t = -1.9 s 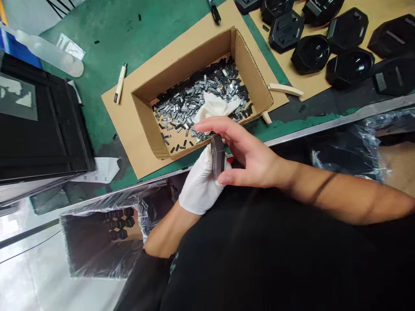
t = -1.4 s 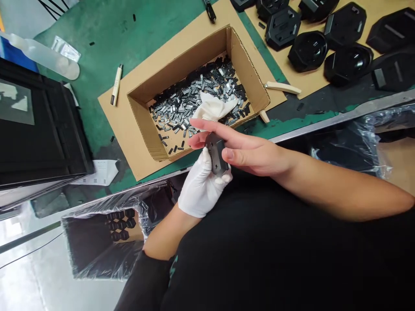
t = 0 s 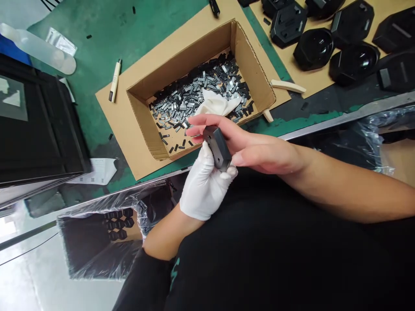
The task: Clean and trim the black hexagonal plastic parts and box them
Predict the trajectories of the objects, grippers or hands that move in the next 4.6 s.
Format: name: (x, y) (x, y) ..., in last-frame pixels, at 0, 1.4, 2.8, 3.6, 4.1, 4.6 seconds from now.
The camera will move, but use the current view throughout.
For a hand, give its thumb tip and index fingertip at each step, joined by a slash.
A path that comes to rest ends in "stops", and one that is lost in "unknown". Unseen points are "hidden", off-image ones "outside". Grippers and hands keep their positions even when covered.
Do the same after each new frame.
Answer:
black hexagonal plastic part: (218, 148) (218, 151) (227, 150) (298, 112) outside outside
right hand: (229, 166)/(190, 127) (225, 172)/(205, 141) (247, 136)/(216, 125) (400, 88)/(351, 77) outside unknown

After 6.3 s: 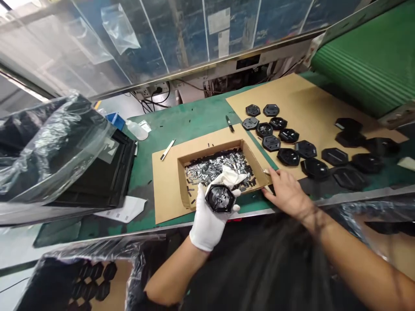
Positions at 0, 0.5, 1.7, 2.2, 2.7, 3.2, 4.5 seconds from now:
black hexagonal plastic part: (220, 198) (213, 199) (211, 200) (211, 201) (210, 197) (209, 194) (211, 200)
cream-handled cutting pliers: (269, 177) (247, 202) (226, 204) (224, 203) (224, 194) (221, 190) (272, 172)
left hand: (203, 179)/(220, 177) (191, 185)/(209, 186) (193, 191)/(210, 186) (192, 192)/(214, 188) unknown
right hand: (263, 186)/(266, 170) (247, 221)/(243, 188) (237, 215)/(219, 187) (224, 211)/(220, 187) (225, 200)/(221, 187) (222, 200)/(216, 178) (266, 173)/(267, 163)

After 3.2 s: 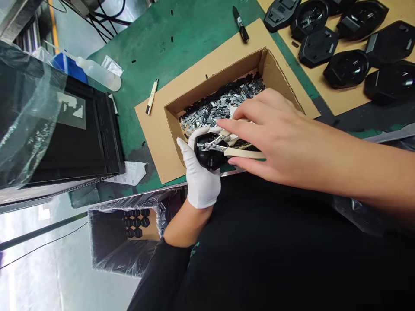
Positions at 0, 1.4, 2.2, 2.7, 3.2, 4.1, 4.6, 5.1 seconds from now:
black hexagonal plastic part: (210, 151) (212, 160) (200, 155) (193, 153) (209, 160) (218, 149) (236, 162) (241, 167)
cream-handled cutting pliers: (227, 145) (311, 104) (309, 111) stops
white wiping cloth: (233, 113) (233, 113) (199, 153) (215, 145) (209, 129) (250, 123) stops
left hand: (175, 135)/(208, 131) (168, 142)/(220, 136) unknown
right hand: (229, 158)/(217, 127) (298, 108)/(302, 89) (219, 176)/(206, 183) (226, 167)/(212, 170) (229, 148)/(220, 151) (219, 175)/(204, 124) (232, 168)/(219, 150) (246, 162)/(217, 150)

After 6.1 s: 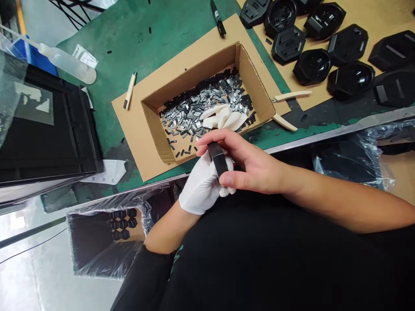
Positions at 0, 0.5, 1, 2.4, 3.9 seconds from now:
right hand: (214, 183)/(198, 149) (226, 155)/(199, 142) (230, 168)/(198, 134) (214, 141)/(208, 149) (221, 153)/(202, 141)

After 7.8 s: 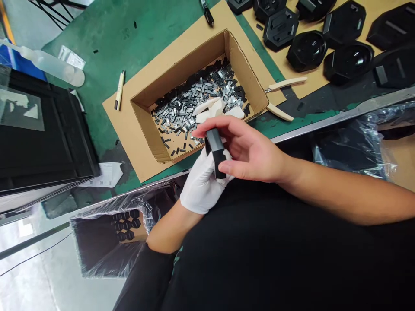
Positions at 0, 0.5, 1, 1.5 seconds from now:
black hexagonal plastic part: (216, 154) (218, 162) (222, 162) (220, 158)
right hand: (216, 173)/(201, 133) (218, 186)/(194, 150) (225, 159)/(193, 142) (225, 164)/(191, 129)

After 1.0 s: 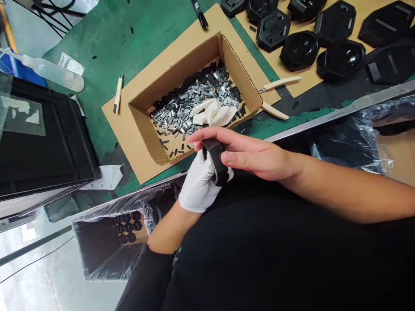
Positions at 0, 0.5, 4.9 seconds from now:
black hexagonal plastic part: (216, 162) (215, 158) (209, 157)
right hand: (217, 159)/(187, 143) (220, 163)/(187, 130) (210, 158)/(183, 143)

